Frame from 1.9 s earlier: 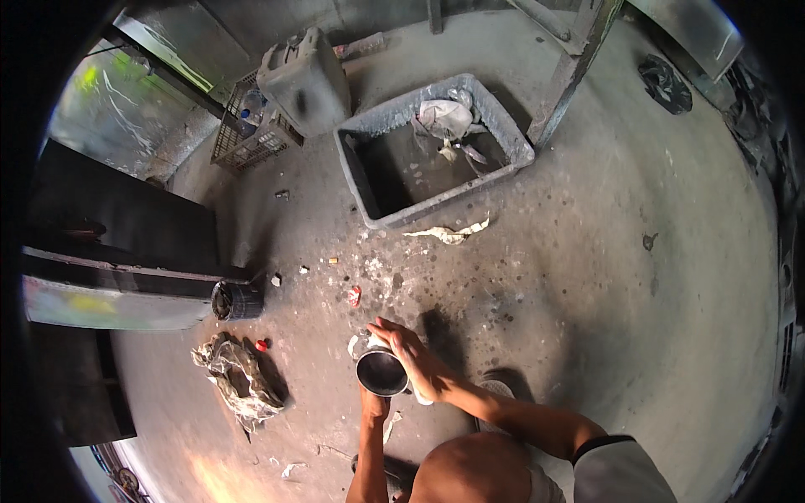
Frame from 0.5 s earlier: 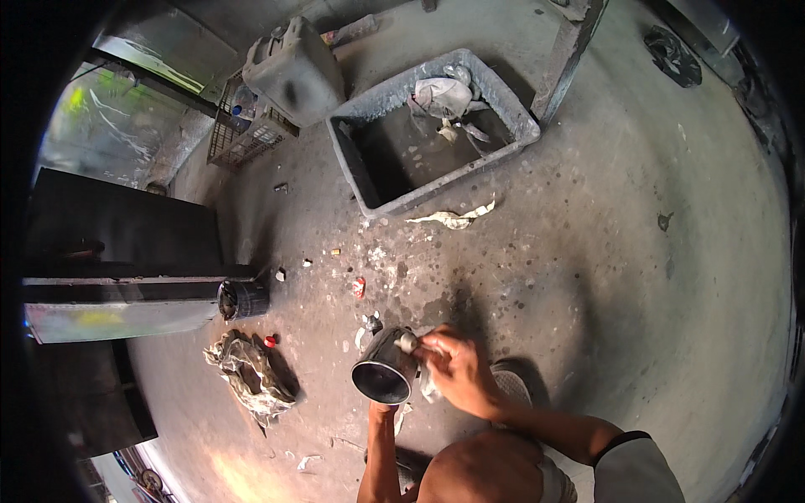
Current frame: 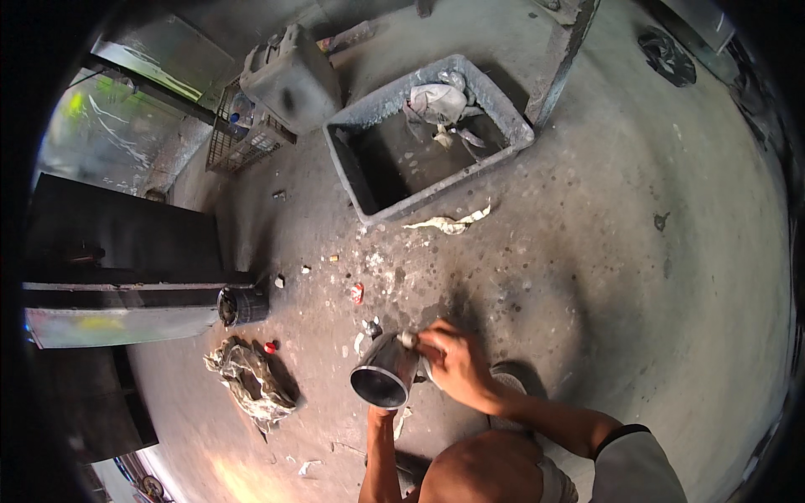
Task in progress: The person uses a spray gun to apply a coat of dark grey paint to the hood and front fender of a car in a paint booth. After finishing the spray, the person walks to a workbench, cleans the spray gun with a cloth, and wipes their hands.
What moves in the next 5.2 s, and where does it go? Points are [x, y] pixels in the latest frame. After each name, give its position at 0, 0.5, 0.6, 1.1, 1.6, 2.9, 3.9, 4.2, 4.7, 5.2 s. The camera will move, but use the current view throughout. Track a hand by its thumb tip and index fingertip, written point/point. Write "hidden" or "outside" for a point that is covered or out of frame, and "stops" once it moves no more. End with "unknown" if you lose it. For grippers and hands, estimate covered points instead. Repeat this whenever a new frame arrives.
metal spray gun with open cup: hidden [399, 367] [392, 371] [384, 380] hidden hidden [438, 343] [436, 324] [415, 327] [395, 328]
stained greyish rag: [418, 355] [438, 347] [453, 334] [386, 342] [382, 343] [375, 320] [466, 312] [424, 324] [428, 317] [431, 311]
right hand: [429, 350]/[421, 340] [440, 329]/[435, 325] [465, 306]/[464, 306] [405, 367]/[391, 339] [406, 357]/[389, 337] [392, 346]/[388, 313] [479, 299]/[464, 296] [453, 341]/[427, 319] [430, 405]/[414, 327] [467, 355]/[436, 339]

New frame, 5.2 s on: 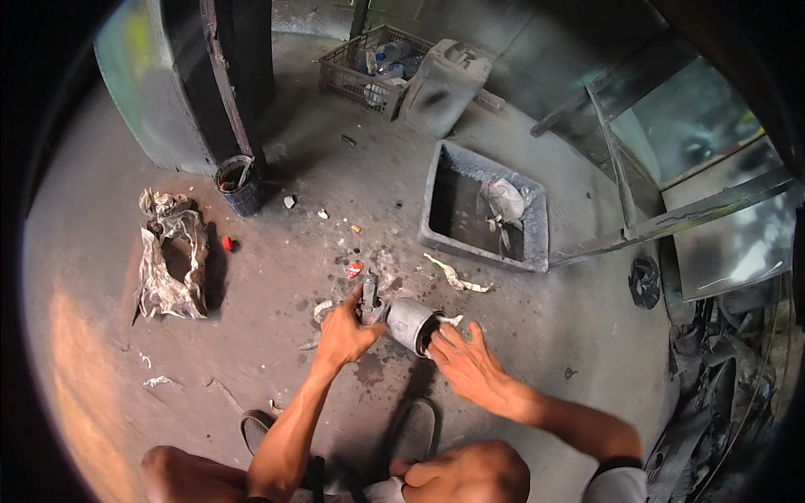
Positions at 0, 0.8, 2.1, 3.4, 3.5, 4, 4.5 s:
metal spray gun with open cup: [398, 318] [398, 295] [379, 300] [386, 315] [379, 314] [368, 309] [369, 305]
stained greyish rag: [444, 323] [418, 318] [417, 299] [435, 325] [442, 324] [398, 303] [442, 328]
left hand: [379, 326]/[357, 289] [389, 318]/[350, 281] [370, 318]/[333, 280] [375, 327]/[343, 299] [366, 324]/[337, 299] [364, 318]/[343, 305] [359, 319]/[337, 291]
right hand: [448, 368]/[434, 345] [409, 313]/[411, 297] [416, 309]/[420, 294] [433, 290]/[422, 300] [458, 297]/[445, 298] [379, 346]/[394, 322] [393, 360]/[400, 346]

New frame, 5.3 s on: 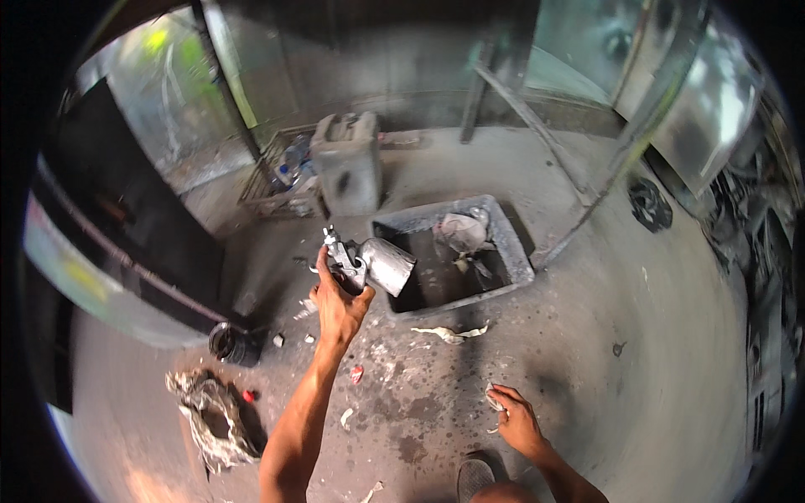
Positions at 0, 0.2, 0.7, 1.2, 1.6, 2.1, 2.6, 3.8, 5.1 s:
metal spray gun with open cup: [374, 264] [402, 248] [385, 239] [337, 260] [89, 343] hidden hidden hidden hidden
stained greyish rag: [494, 401] [496, 398] [519, 378] hidden hidden hidden hidden hidden hidden
left hand: [368, 292]/[327, 250] [393, 273]/[374, 224] [381, 269]/[350, 224] [339, 286]/[359, 299] [83, 426]/[136, 433] unknown
right hand: [504, 412]/[493, 391] [504, 411]/[495, 389] [520, 378]/[527, 368] unknown

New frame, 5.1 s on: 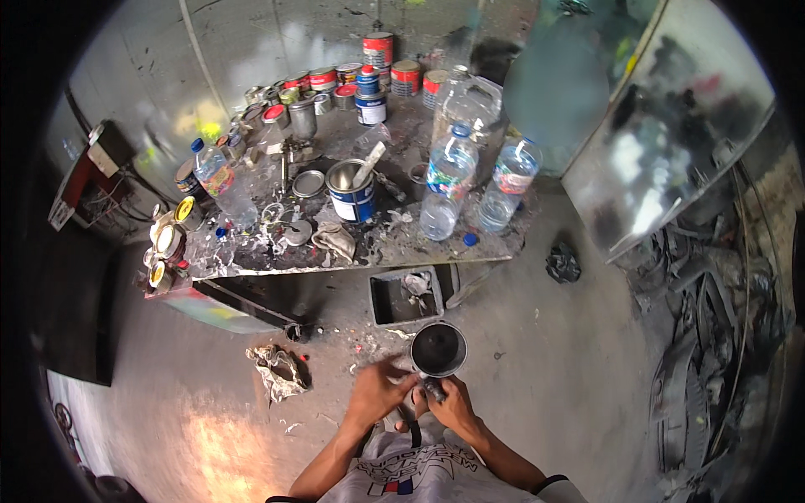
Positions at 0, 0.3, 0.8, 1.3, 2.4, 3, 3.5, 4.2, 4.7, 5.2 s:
metal spray gun with open cup: [435, 356] [430, 388] [435, 368] [445, 307] [430, 298] hidden hidden [441, 307] [427, 318] [432, 318]
white cloth: hidden hidden hidden [156, 230] [156, 230] [150, 227] [133, 198] [243, 332] [375, 312] [401, 302]
left hand: [422, 381]/[398, 358] [446, 411]/[423, 355] [452, 383]/[429, 342] [362, 399]/[349, 389] [288, 433]/[270, 436] [155, 241]/[148, 236] [121, 210]/[121, 199] [227, 347]/[236, 339] [365, 312]/[380, 305] [391, 307]/[395, 296]
right hand: [428, 390]/[428, 376] [420, 425]/[422, 416] [428, 413]/[428, 400] [433, 340]/[434, 341] [428, 299]/[431, 303] [414, 302]/[419, 297] [417, 316]/[420, 319] [420, 320]/[418, 326] [402, 349]/[404, 348] [402, 352]/[409, 347]

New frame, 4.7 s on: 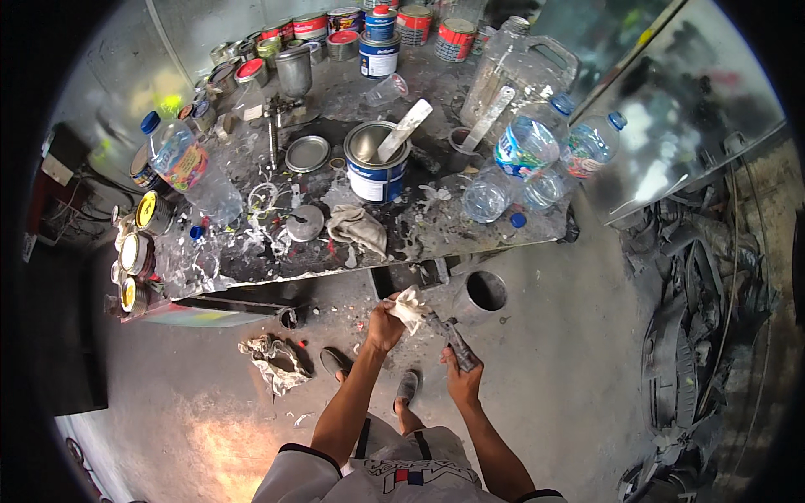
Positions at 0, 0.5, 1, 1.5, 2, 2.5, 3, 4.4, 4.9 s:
metal spray gun with open cup: [470, 311] [480, 312] [480, 317] [492, 314] [497, 318] [495, 321] [498, 341] [516, 345] [485, 359]
white cloth: [407, 308] [436, 293] [439, 304] [432, 297] [436, 297] [433, 300] [456, 333] [517, 302] [481, 328]
left hand: [391, 306]/[406, 294] [420, 296]/[422, 282] [419, 289]/[425, 285] [431, 284]/[438, 283] [433, 280]/[438, 288] [433, 285]/[444, 291] [452, 326]/[465, 326] [512, 292]/[527, 305] [445, 327]/[495, 314]
right hand: [447, 349]/[447, 346] [450, 355]/[456, 346] [450, 361]/[458, 349] [460, 359]/[466, 347] [460, 362]/[468, 350] [461, 367]/[471, 353] [462, 381]/[475, 364] [481, 399]/[479, 387] [460, 413]/[469, 394]

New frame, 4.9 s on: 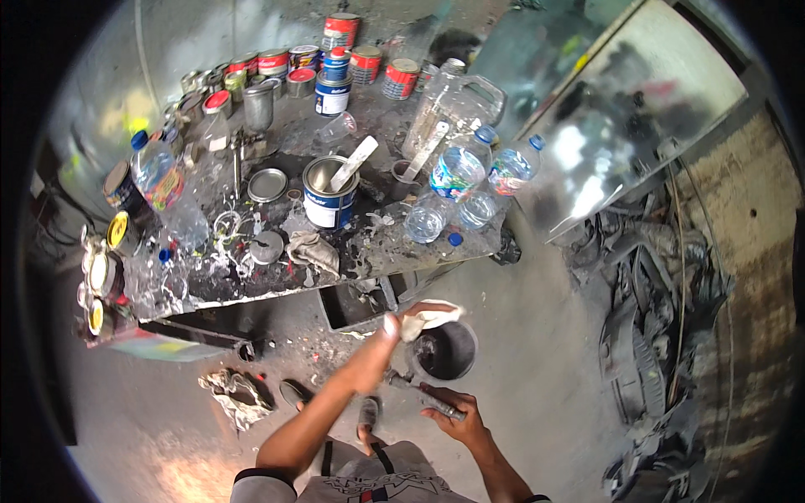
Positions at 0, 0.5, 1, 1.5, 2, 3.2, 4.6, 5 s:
metal spray gun with open cup: [436, 358] [402, 405] [418, 355] [387, 360] [316, 331] [126, 248] [174, 137] [174, 137]
white cloth: [428, 319] [420, 360] [392, 362] [265, 324] [207, 371] [147, 388] [116, 341] [152, 307]
left hand: [397, 316]/[439, 311] [395, 318]/[429, 360] [406, 397]/[397, 353] [254, 347]/[243, 308] [197, 381]/[194, 360] [141, 396]/[138, 381] [104, 345]/[108, 331] [138, 316]/[144, 298]
right hand: [420, 410]/[426, 392] [419, 445]/[415, 421] [408, 408]/[415, 384] [378, 402]/[387, 383] [309, 373]/[317, 359] [146, 315]/[144, 287] [175, 271]/[179, 259] [268, 268]/[276, 246]

